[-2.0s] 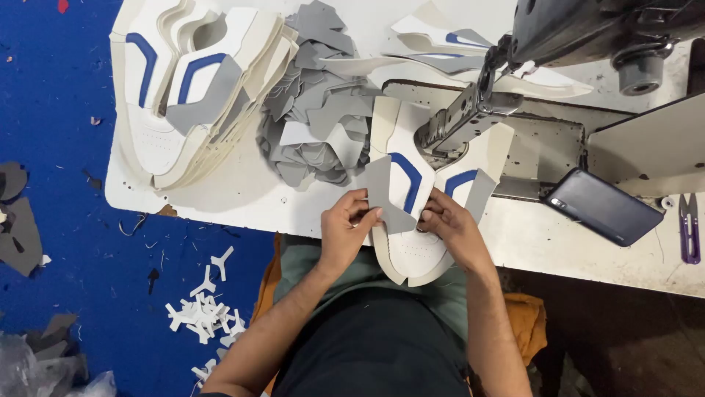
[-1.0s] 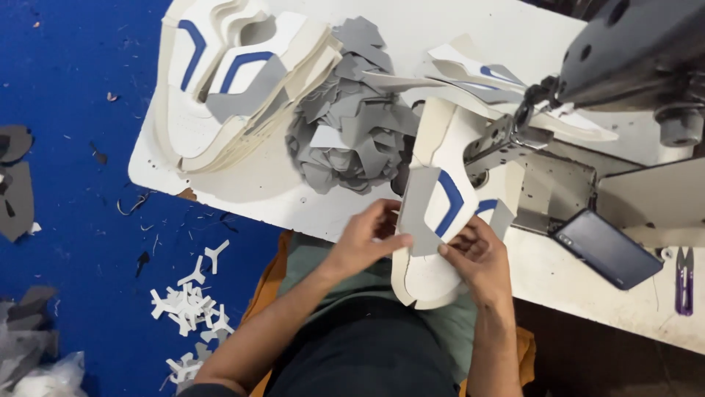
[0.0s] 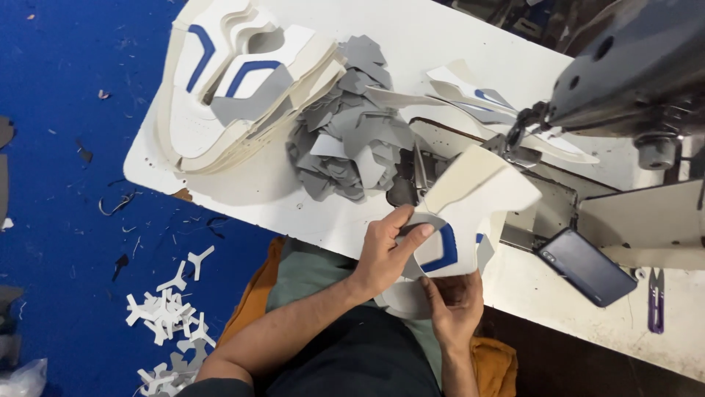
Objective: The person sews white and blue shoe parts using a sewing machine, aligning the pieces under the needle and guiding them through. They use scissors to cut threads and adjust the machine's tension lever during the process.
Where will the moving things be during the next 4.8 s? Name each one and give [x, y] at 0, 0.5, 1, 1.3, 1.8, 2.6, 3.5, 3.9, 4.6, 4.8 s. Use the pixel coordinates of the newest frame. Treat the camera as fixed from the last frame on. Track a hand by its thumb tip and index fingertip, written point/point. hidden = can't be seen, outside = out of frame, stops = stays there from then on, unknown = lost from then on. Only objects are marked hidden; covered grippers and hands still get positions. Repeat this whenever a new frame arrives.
white shoe upper with blue stripes: [457, 237] [454, 226] [456, 191] [454, 185] [456, 177] [455, 175] [461, 202] [511, 222] [516, 225] [518, 218]
grey overlay piece: [419, 234] [469, 192] [451, 152] [451, 142] [439, 127] [435, 126] [443, 180] [486, 196] [498, 205] [497, 198]
left hand: [426, 226]/[417, 236] [492, 204]/[496, 186] [490, 173]/[498, 132] [502, 158]/[498, 130] [494, 156]/[510, 125] [492, 143]/[506, 120] [496, 153]/[489, 131] [493, 175]/[479, 151] [504, 162]/[495, 136] [505, 154]/[491, 126]
right hand: [427, 279]/[457, 254] [553, 242]/[576, 217] [542, 223]/[554, 203] [551, 220]/[560, 197] [531, 221]/[544, 199] [544, 201]/[553, 180] [595, 158]/[608, 153] [539, 227]/[564, 202] [528, 215]/[549, 188] [548, 217]/[546, 192]

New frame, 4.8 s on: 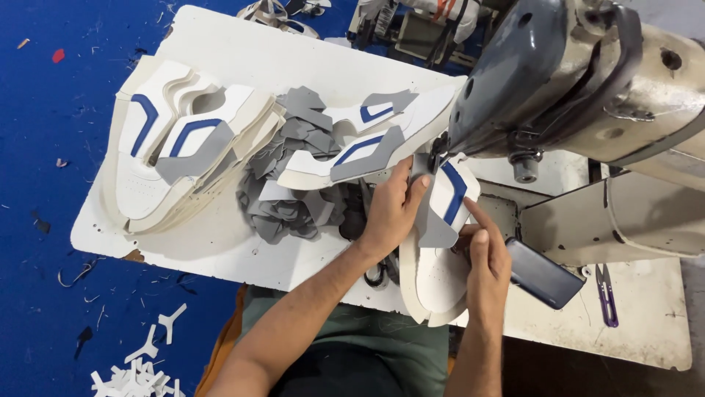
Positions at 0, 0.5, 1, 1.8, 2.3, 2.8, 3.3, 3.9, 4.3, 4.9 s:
white shoe upper with blue stripes: [445, 232] [445, 226] [449, 221] [448, 222] [449, 218] [452, 220] [452, 220] [452, 220] [452, 220] [444, 213]
grey overlay piece: [430, 215] [423, 203] [423, 196] [429, 200] [434, 196] [435, 194] [435, 194] [435, 194] [435, 194] [427, 186]
white shoe upper with blue stripes and grey panels: [369, 138] [369, 138] [369, 138] [369, 138] [369, 138] [385, 137] [384, 122] [376, 96] [373, 21] hidden
large black-handled scissors: [378, 259] [378, 259] [378, 259] [378, 259] [378, 259] [377, 265] [364, 291] [379, 230] [372, 278] [363, 249]
left hand: [427, 176]/[414, 153] [434, 224]/[421, 186] [436, 222]/[424, 191] [423, 196]/[422, 173] [426, 182]/[422, 161] [362, 176]/[350, 144] [341, 158]/[341, 141] [325, 138]/[320, 126] [417, 175]/[394, 129] [440, 203]/[426, 159]
right hand: [474, 228]/[470, 205] [456, 238]/[469, 208] [447, 235]/[469, 205] [452, 230]/[476, 195] [472, 225]/[496, 197] [379, 283]/[392, 250] [415, 321]/[357, 296] [392, 240]/[373, 235] [374, 300]/[378, 268] [485, 228]/[475, 211]

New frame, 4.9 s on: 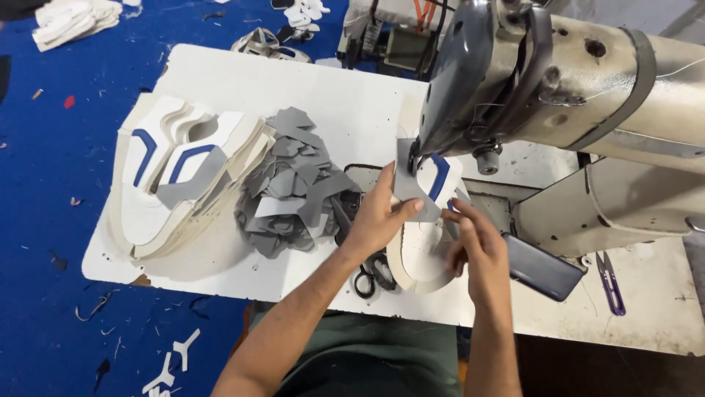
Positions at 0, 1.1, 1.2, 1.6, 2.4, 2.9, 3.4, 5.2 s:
white shoe upper with blue stripes: [427, 210] [422, 207] [421, 204] [428, 207] [397, 192] [395, 196] [414, 197] [417, 175]
grey overlay piece: [409, 185] [407, 186] [407, 183] [409, 183] [401, 164] [409, 143] [402, 136] [369, 149]
left hand: [421, 199]/[405, 159] [413, 192]/[395, 162] [410, 192]/[396, 167] [411, 196]/[398, 169] [403, 165]/[413, 146] [403, 154]/[409, 138] [397, 154]/[402, 139] [390, 171]/[369, 150]
right hand: [466, 219]/[456, 205] [430, 215]/[433, 218] [431, 214]/[435, 216] [437, 209]/[442, 209] [411, 188]/[406, 200] [437, 243]/[441, 230] [436, 252]/[456, 222] unknown

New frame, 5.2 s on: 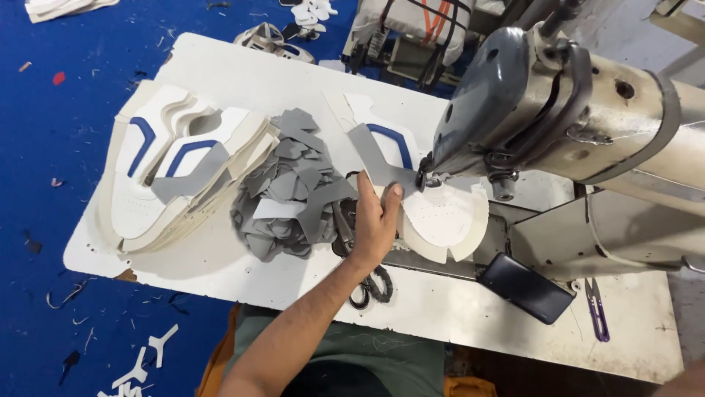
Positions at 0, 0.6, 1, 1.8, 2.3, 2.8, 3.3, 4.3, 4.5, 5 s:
white shoe upper with blue stripes: [424, 193] [389, 225] [380, 239] stops
grey overlay piece: [378, 163] [378, 204] [383, 213] stops
small dark metal bobbin cover: [433, 197] [433, 197] [433, 197] [456, 202] hidden hidden hidden hidden hidden [436, 265]
left hand: [398, 187]/[377, 163] [370, 229]/[362, 204] [325, 257]/[319, 240] [337, 287]/[333, 280] [336, 290]/[331, 287] [337, 289]/[330, 289] [337, 290]/[332, 286] [336, 288]/[330, 285] [336, 287]/[329, 286] [340, 284]/[335, 280]

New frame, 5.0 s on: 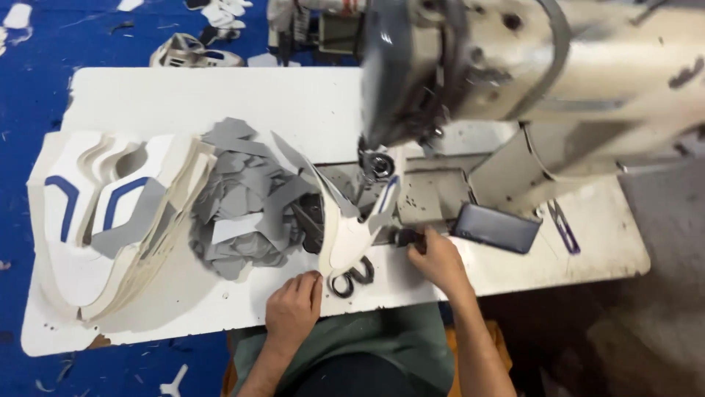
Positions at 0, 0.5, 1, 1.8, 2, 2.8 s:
left hand: [320, 280]/[315, 278] [317, 280]/[308, 277] [290, 290]/[280, 282] [291, 289]/[286, 285] [290, 287]/[285, 284] [296, 291]/[286, 282]
right hand: [410, 247]/[419, 234] [620, 207]/[612, 200] [580, 166]/[570, 162] [583, 166]/[574, 159] [581, 166]/[570, 163] [576, 165]/[569, 161]

